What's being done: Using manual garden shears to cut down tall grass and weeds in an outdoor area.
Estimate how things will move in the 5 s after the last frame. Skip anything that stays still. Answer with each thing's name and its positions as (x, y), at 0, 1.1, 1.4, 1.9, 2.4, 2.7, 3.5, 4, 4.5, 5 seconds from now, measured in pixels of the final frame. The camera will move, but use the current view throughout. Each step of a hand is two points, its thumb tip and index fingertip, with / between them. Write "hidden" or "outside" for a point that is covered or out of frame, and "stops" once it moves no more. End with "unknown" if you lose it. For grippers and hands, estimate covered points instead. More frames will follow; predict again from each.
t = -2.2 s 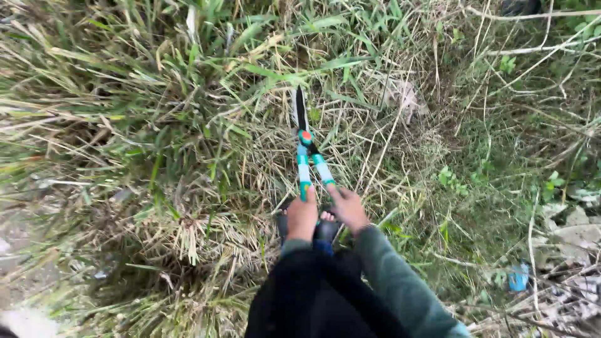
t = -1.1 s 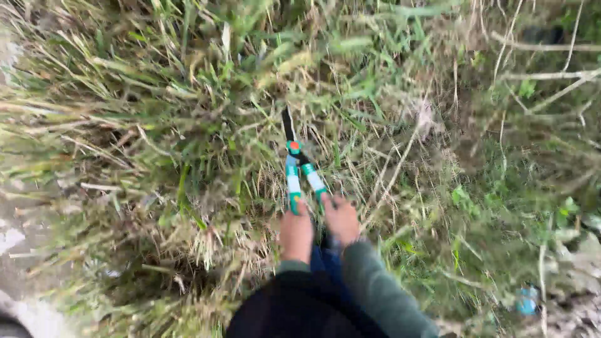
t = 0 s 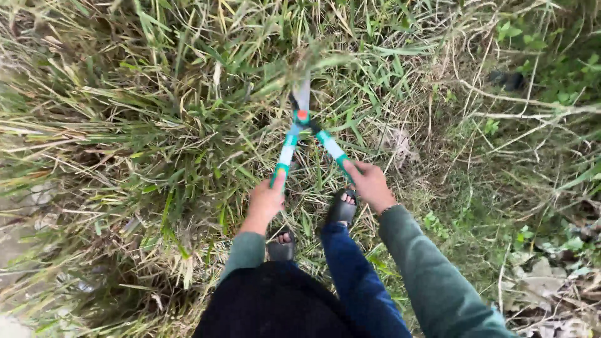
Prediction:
teal and white garden shears: (302, 117) (325, 179) (284, 161) (287, 142) (269, 150) (251, 148) (252, 122) (304, 164) (261, 185) (246, 160)
left hand: (284, 172)/(284, 192) (303, 245)/(300, 276) (257, 222)/(254, 262) (284, 192)/(292, 213) (222, 181)/(220, 205) (243, 190)/(238, 215) (266, 172)/(264, 184) (277, 216)/(274, 232) (241, 250)/(238, 268) (245, 216)/(243, 230)
right hand: (342, 163)/(344, 166) (395, 231)/(386, 232) (359, 208)/(347, 214) (351, 168)/(352, 185) (336, 167)/(339, 181) (303, 181)/(306, 191) (275, 165)/(280, 174) (364, 208)/(367, 207) (331, 229)/(324, 223) (294, 212)/(296, 226)

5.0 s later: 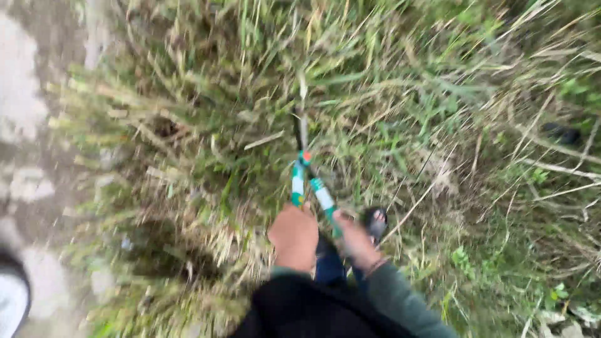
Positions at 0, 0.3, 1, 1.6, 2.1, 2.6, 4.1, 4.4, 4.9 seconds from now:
teal and white garden shears: (305, 158) (304, 144) (320, 196) (354, 151) (379, 85) (444, 68) (459, 15) outside (479, 36)
left hand: (302, 205)/(295, 218) (318, 208)/(310, 218) (303, 234)/(295, 253) (328, 197)/(315, 207) (373, 137)/(366, 152) (420, 97)/(392, 123) (435, 42)/(419, 64) (458, 36)/(439, 51) (441, 41)/(410, 63)
right hand: (335, 214)/(332, 229) (319, 201)/(311, 208) (368, 241)/(360, 257) (400, 202)/(397, 214) (409, 142)/(405, 151) (481, 139)/(467, 155) (445, 87)/(431, 102) (474, 75)/(456, 106) (498, 116)/(483, 140)

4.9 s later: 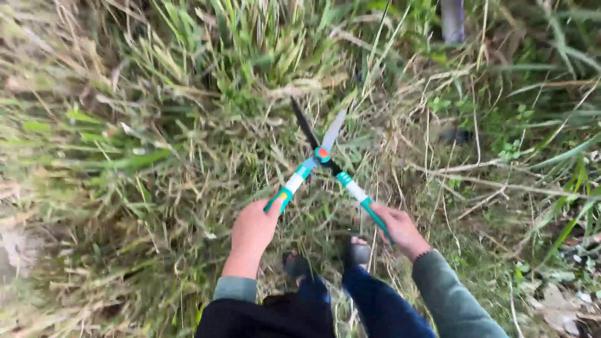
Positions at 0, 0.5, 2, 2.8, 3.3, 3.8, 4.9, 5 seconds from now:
teal and white garden shears: (321, 155) (316, 106) (323, 70) (333, 73) (336, 116) (313, 102) (349, 76) (382, 90)
left hand: (282, 200)/(274, 209) (277, 139)/(268, 152) (289, 119)/(277, 133) (340, 125)/(333, 141) (322, 186)/(314, 193) (278, 144)/(266, 158) (345, 141)/(342, 159) (345, 150)/(316, 163)
right hand: (371, 206)/(371, 225) (368, 136)/(369, 150) (389, 94)/(385, 92) (384, 114)/(384, 134) (412, 156)/(402, 159) (363, 168)/(362, 187) (413, 135)/(398, 146) (459, 150)/(439, 158)

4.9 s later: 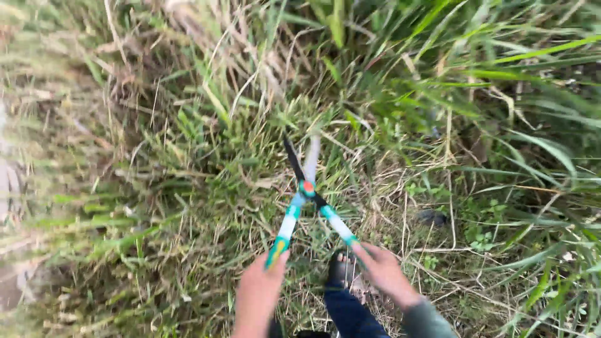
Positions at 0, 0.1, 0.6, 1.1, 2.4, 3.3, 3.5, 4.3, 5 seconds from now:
teal and white garden shears: (307, 190) (333, 204) (402, 130) (392, 127) (404, 119) (418, 90) (400, 79) (474, 111) (454, 112)
left hand: (289, 253)/(289, 264) (285, 263)/(269, 263) (374, 179)/(377, 197) (375, 183)/(372, 191) (337, 140)/(337, 154) (376, 140)/(370, 167) (377, 153)/(372, 177) (435, 127)/(408, 145) (393, 160)/(379, 176)
right hand: (355, 246)/(350, 247) (393, 264)/(382, 264) (413, 193)/(398, 198) (394, 184)/(381, 197) (436, 194)/(422, 192) (428, 174)/(420, 174) (403, 169)/(399, 164) (499, 193)/(478, 190) (514, 195)/(499, 184)

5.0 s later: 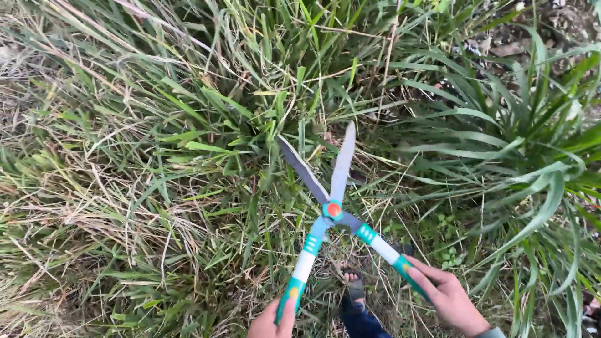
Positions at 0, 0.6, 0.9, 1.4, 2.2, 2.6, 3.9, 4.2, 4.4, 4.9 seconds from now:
teal and white garden shears: (332, 211) (265, 151) (291, 171) (239, 197) (227, 175) (215, 148) (312, 304) (280, 248) (269, 241) (256, 241)
left hand: (293, 298)/(294, 308) (308, 241)/(310, 240) (278, 284)/(287, 286) (265, 270)/(271, 279) (201, 255)/(207, 266) (220, 219)/(235, 229) unknown
right hand: (411, 273)/(401, 258) (325, 222)/(318, 215) (392, 215)/(383, 197) (302, 234)/(303, 223) (312, 193)/(311, 188) (283, 188)/(288, 178) (376, 314)/(371, 297) (341, 275)/(339, 262) (323, 264)/(324, 255) (303, 255)/(307, 254)

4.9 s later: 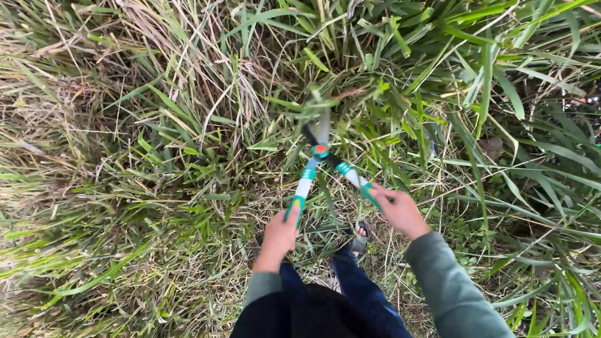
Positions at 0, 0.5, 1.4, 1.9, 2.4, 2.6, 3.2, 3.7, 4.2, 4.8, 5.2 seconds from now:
teal and white garden shears: (320, 151) (329, 145) (357, 190) (356, 178) (351, 172) (360, 168) (371, 176) (374, 163) (369, 139) (371, 139) (408, 244)
left hand: (297, 206)/(294, 218) (329, 198)/(318, 204) (307, 230)/(296, 248) (311, 204)/(290, 216) (307, 201)/(292, 205) (313, 178)/(302, 195) (309, 192)/(300, 217) (310, 180)/(307, 185) (341, 184)/(346, 205) (329, 193)/(331, 205) (345, 239)/(329, 253)
right hand: (372, 193)/(369, 194) (345, 194)/(354, 203) (398, 257)/(396, 270) (379, 247)/(377, 264) (377, 237)/(371, 247) (400, 219)/(393, 239) (427, 229)/(420, 250) (432, 203)/(426, 226) (393, 193)/(383, 218) (390, 201)/(385, 226) (437, 327)/(419, 333)

